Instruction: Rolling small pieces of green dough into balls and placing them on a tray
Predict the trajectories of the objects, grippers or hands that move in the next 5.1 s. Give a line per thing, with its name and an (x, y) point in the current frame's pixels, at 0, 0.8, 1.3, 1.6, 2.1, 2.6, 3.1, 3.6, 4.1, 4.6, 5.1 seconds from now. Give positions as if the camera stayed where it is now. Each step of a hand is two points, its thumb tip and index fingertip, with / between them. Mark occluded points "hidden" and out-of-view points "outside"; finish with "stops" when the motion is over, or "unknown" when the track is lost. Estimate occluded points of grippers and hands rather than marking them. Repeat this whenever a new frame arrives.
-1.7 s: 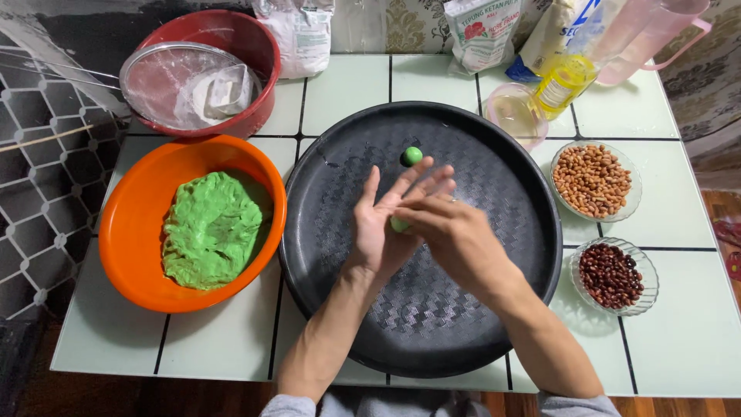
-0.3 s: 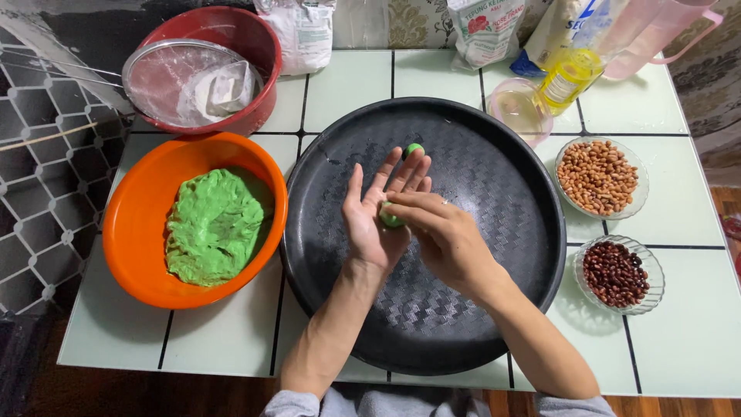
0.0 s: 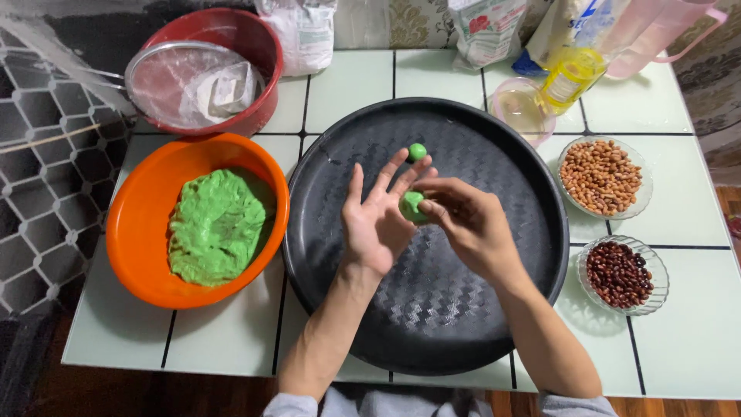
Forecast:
small green dough ball: (415, 207) (396, 210) (391, 221) (391, 219) (391, 218) (390, 223) (393, 222) (387, 219) (388, 222) stops
left hand: (353, 165)/(404, 151) (374, 171)/(414, 161) (363, 171)/(415, 159) (365, 172)/(401, 158) (354, 178)/(401, 161) (364, 178)/(412, 166) (374, 174)/(420, 166) (352, 177)/(394, 161) (359, 178)/(401, 164) (364, 177)/(412, 165) (370, 178)/(413, 169)
right hand: (412, 209)/(406, 188) (414, 224)/(393, 201) (400, 226)/(388, 208) (411, 231)/(399, 218) (408, 224)/(395, 215) (401, 225)/(387, 213) (396, 219)/(392, 217) (395, 228)/(398, 206) (407, 220)/(395, 217) (408, 224)/(388, 221) (395, 229)/(392, 224)

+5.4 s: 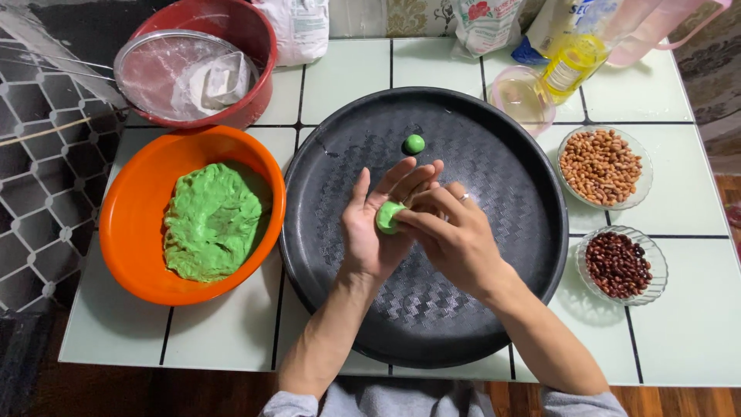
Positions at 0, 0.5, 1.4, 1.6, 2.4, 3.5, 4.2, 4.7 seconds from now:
small green dough ball: (390, 218) (388, 218) (404, 231) hidden hidden (388, 235) (380, 207) (370, 228)
left hand: (362, 169)/(410, 158) (356, 171)/(405, 155) (359, 183)/(400, 154) (352, 165)/(402, 134) (347, 174)/(411, 146) (341, 167)/(393, 117) (332, 170)/(380, 145) (305, 172)/(367, 127)
right hand: (400, 221)/(397, 214) (405, 220)/(396, 213) (411, 212)/(405, 158) (363, 262)/(364, 179) (364, 220)/(384, 138) (391, 305)/(398, 220) (412, 233)/(402, 197) (394, 271)/(382, 242)

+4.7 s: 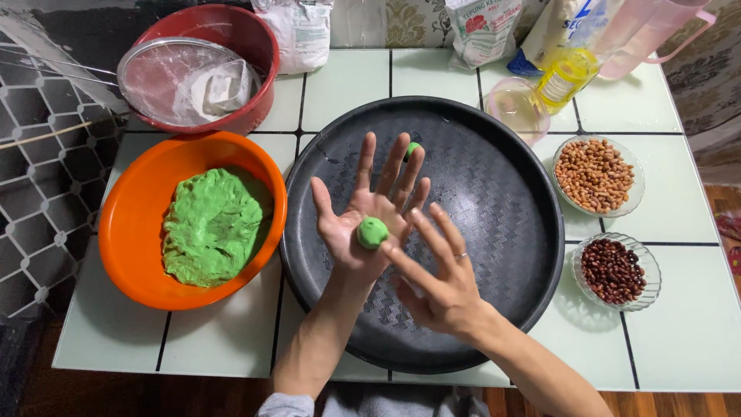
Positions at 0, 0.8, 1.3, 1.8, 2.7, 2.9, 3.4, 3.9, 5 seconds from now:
small green dough ball: (372, 233) (380, 247) (413, 228) (401, 230) (401, 197) (432, 187) (428, 201) (412, 216) (429, 214)
left hand: (309, 178)/(370, 135) (320, 189)/(386, 147) (347, 187)/(420, 162) (329, 170)/(398, 130) (359, 141)/(380, 78) (428, 186)/(435, 126) (420, 211)/(434, 132) (387, 199)/(399, 109) (421, 194)/(420, 126)
right hand: (395, 276)/(384, 247) (391, 269)/(387, 236) (380, 224)/(392, 147) (363, 236)/(394, 174) (414, 192)/(433, 129) (467, 140)/(493, 82) (468, 139)/(466, 89) (431, 182)/(428, 135) (449, 183)/(453, 125)

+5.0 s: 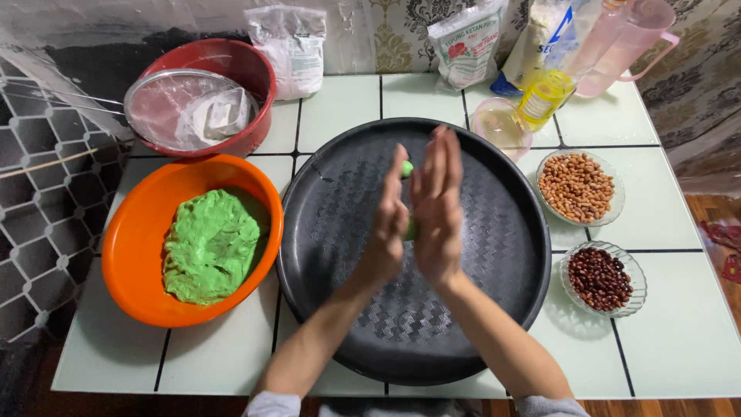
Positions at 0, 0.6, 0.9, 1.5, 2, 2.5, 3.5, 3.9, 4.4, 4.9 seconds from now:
small green dough ball: (411, 228) (417, 235) (405, 228) hidden hidden (409, 241) (412, 234) (401, 244) (399, 245) (396, 241)
left hand: (401, 209)/(400, 148) (399, 238)/(414, 171) (394, 239)/(399, 167) (468, 299)/(457, 206) (465, 266)/(463, 190) (446, 237)/(449, 182) (450, 280)/(433, 184) (432, 278)/(419, 184) (380, 247)/(376, 162) (330, 190)/(376, 160)
right hand: (427, 199)/(430, 146) (445, 186)/(448, 129) (428, 199)/(430, 146) (437, 205)/(398, 186) (438, 212)/(435, 195) (438, 209)/(374, 196) (461, 203)/(419, 162) (455, 215)/(426, 167) (426, 225)/(412, 163) (381, 222)/(387, 157)

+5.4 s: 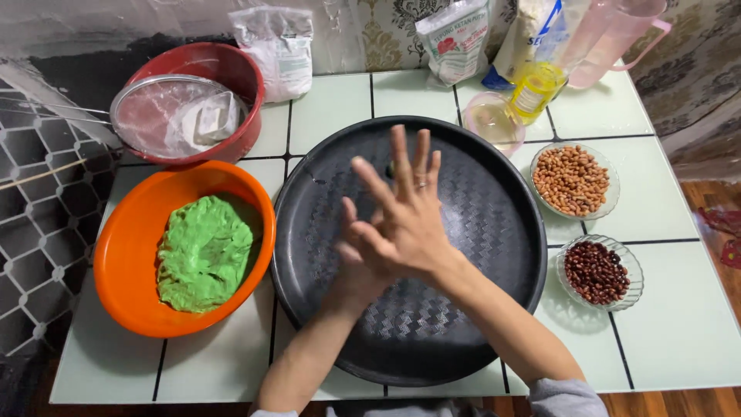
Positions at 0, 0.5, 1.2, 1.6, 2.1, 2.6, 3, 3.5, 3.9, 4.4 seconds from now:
small green dough ball: (386, 236) (384, 232) hidden hidden hidden hidden (371, 226) (355, 220) (367, 228) (358, 224)
left hand: (340, 197)/(385, 160) (318, 185)/(380, 158) (335, 195)/(382, 154) (331, 187)/(380, 147) (325, 197)/(376, 172) (321, 193)/(377, 154) (334, 184)/(384, 161) (311, 183)/(353, 160) (307, 193)/(336, 150) (313, 186)/(355, 162)
right hand: (346, 234)/(348, 169) (351, 237)/(365, 171) (321, 268)/(346, 186) (315, 281)/(333, 212) (327, 247)/(350, 179) (350, 217)/(378, 152) (369, 196)/(415, 160) (387, 240)/(373, 213) (400, 241)/(371, 215) (378, 239)/(368, 197)

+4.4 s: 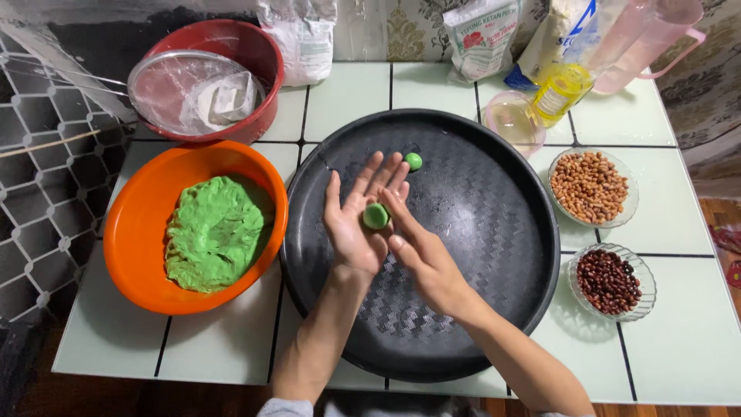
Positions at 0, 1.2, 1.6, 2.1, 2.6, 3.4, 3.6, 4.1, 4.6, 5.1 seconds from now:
small green dough ball: (375, 217) (396, 237) (400, 227) (394, 225) (380, 234) (390, 227) (404, 223) (409, 225) (413, 234) (393, 227)
left hand: (331, 175)/(375, 154) (313, 187)/(382, 148) (328, 185)/(382, 148) (323, 181)/(376, 141) (340, 181)/(386, 155) (356, 195)/(394, 153) (382, 204)/(392, 162) (414, 245)/(413, 200) (418, 255)/(426, 220) (354, 178)/(399, 166)
right hand: (396, 234)/(387, 191) (367, 248)/(379, 181) (365, 232)/(373, 169) (363, 242)/(373, 176) (463, 188)/(452, 152) (405, 250)/(388, 218) (420, 240)/(398, 207) (442, 224)/(409, 209) (445, 216)/(414, 208) (421, 234)/(401, 193)

